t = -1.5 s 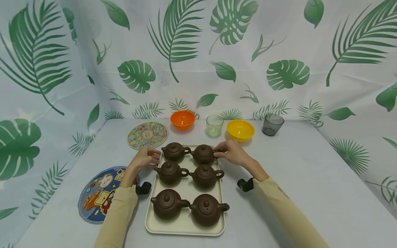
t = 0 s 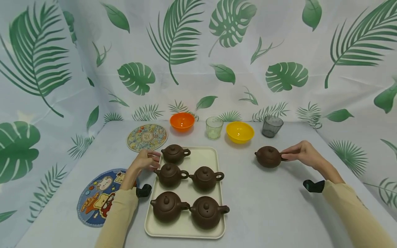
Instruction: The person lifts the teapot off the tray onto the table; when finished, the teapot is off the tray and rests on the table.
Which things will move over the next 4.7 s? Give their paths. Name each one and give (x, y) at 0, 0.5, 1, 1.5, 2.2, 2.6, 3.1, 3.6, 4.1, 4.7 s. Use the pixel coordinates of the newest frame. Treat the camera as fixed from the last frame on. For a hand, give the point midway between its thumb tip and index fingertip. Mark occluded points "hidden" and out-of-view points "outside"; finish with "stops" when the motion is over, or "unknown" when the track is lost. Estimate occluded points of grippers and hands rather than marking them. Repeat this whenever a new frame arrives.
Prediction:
small squat brown clay teapot: (174, 154) (174, 154) (174, 154) (174, 154) (174, 154) (174, 154) (176, 154) (208, 147) (229, 155) (229, 154)
right hand: (287, 155) (288, 155) (286, 144) (224, 141) (192, 148) (192, 154) (194, 154) (226, 147) (246, 154) (244, 146)

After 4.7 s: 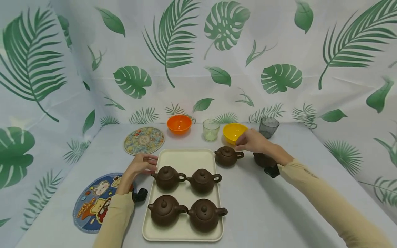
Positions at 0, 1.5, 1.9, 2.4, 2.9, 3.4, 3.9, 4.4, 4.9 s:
round brown clay teapot with loop handle: (202, 180) (208, 177) (237, 180) (268, 182) stops
right hand: (241, 147) (227, 176) (256, 176) (287, 180) (289, 180) (259, 169) (209, 176) (187, 178) (187, 177)

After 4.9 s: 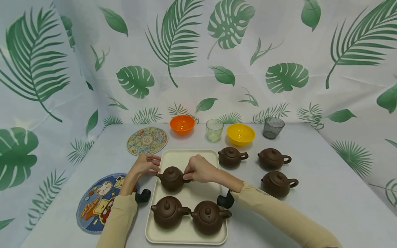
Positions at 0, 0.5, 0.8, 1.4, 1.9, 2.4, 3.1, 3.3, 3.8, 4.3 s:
round brown clay teapot with loop handle: (172, 179) (199, 173) (221, 174) (233, 179) stops
brown clay teapot with side handle: (207, 217) (207, 217) (207, 217) (207, 217) (207, 217) (207, 217) (207, 217) (207, 218) (207, 218) (230, 211)
right hand: (190, 178) (217, 171) (239, 172) (251, 177) (251, 176) (250, 168) (229, 215) (229, 216) (228, 215) (251, 206)

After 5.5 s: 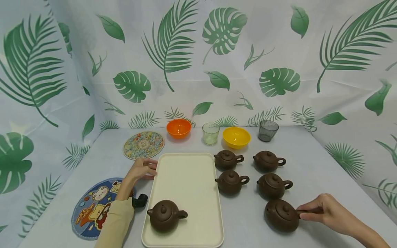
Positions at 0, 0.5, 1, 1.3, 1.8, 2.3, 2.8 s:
large round brown clay teapot: (164, 216) (164, 216) (164, 216) (164, 216) (164, 216) (179, 218) (223, 208)
right hand: (302, 213) (298, 206) (225, 197) (192, 209) (183, 215) (201, 212) (243, 202)

